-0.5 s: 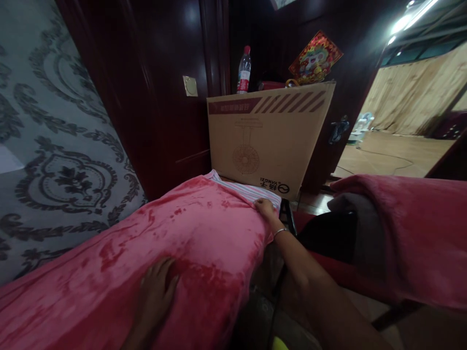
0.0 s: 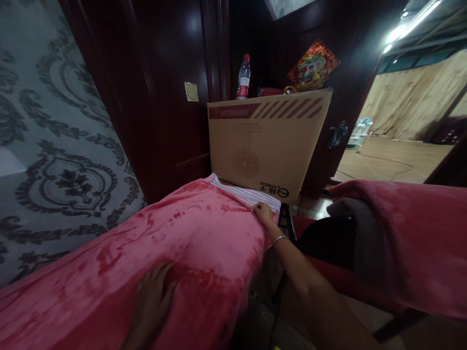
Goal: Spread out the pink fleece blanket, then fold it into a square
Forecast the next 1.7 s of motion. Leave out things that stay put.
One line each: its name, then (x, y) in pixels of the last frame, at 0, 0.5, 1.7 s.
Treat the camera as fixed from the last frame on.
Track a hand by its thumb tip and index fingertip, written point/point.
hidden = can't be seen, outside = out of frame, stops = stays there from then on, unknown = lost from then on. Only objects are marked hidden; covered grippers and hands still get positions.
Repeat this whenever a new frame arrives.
left hand: (170, 280)/(172, 268) (170, 279)/(172, 268) (203, 307)/(205, 295)
right hand: (256, 208)/(253, 211) (258, 205)/(256, 206) (262, 205)/(262, 205)

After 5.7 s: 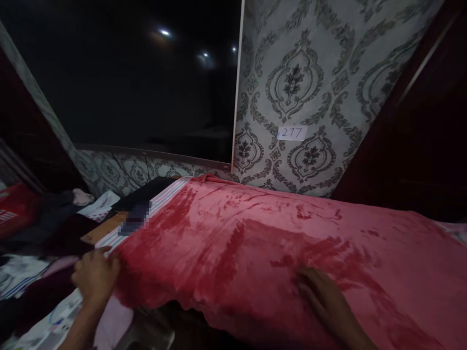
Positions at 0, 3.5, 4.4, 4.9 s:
pink fleece blanket: (277, 258) (279, 266) (288, 261) (283, 240)
left hand: (116, 251)/(112, 250) (214, 268)/(213, 257) (241, 293)/(238, 298) (266, 271)/(272, 264)
right hand: (305, 283)/(296, 272) (389, 323)/(383, 314) (403, 328)/(397, 335) (405, 319)/(388, 312)

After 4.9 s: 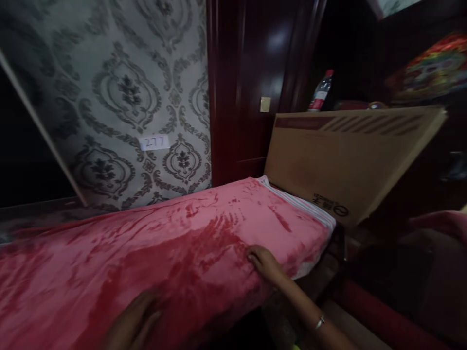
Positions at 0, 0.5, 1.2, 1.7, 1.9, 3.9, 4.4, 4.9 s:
pink fleece blanket: (168, 262) (177, 245) (185, 236) (183, 239) (182, 244) (180, 274) (170, 286) (169, 293)
left hand: (150, 317)/(159, 299) (241, 280)/(248, 256) (246, 288)/(260, 266) (247, 291)/(257, 272) (246, 287)/(257, 272) unknown
right hand: (252, 257)/(246, 259) (295, 229)/(293, 220) (320, 219)/(319, 220) (286, 204)/(286, 201) (281, 201)/(283, 203) (194, 259)/(192, 257) (165, 280)/(164, 265) (157, 291)/(157, 271)

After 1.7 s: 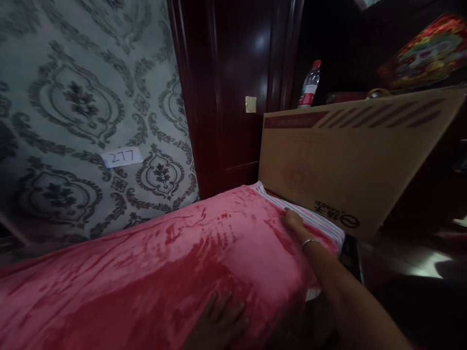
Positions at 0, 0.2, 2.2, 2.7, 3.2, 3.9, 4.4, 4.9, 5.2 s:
pink fleece blanket: (157, 277) (156, 283) (149, 330) outside outside outside outside outside outside
right hand: (283, 216)/(284, 213) (278, 213)/(280, 215) (167, 307)/(167, 302) (128, 343)/(130, 317) outside/(118, 329) outside outside outside (78, 315)/(90, 315)

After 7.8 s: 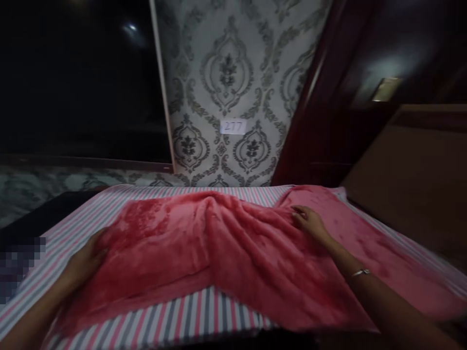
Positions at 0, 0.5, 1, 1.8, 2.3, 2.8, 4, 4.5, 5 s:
pink fleece blanket: (241, 253) (237, 239) (255, 225) (252, 246) (255, 247) (264, 244) (250, 222) (257, 220) (259, 217)
right hand: (293, 213)/(289, 208) (396, 235)/(391, 229) (376, 227)/(377, 227) outside/(464, 192) outside outside (388, 187)/(394, 178) (400, 245)/(400, 249) (417, 213)/(408, 216)

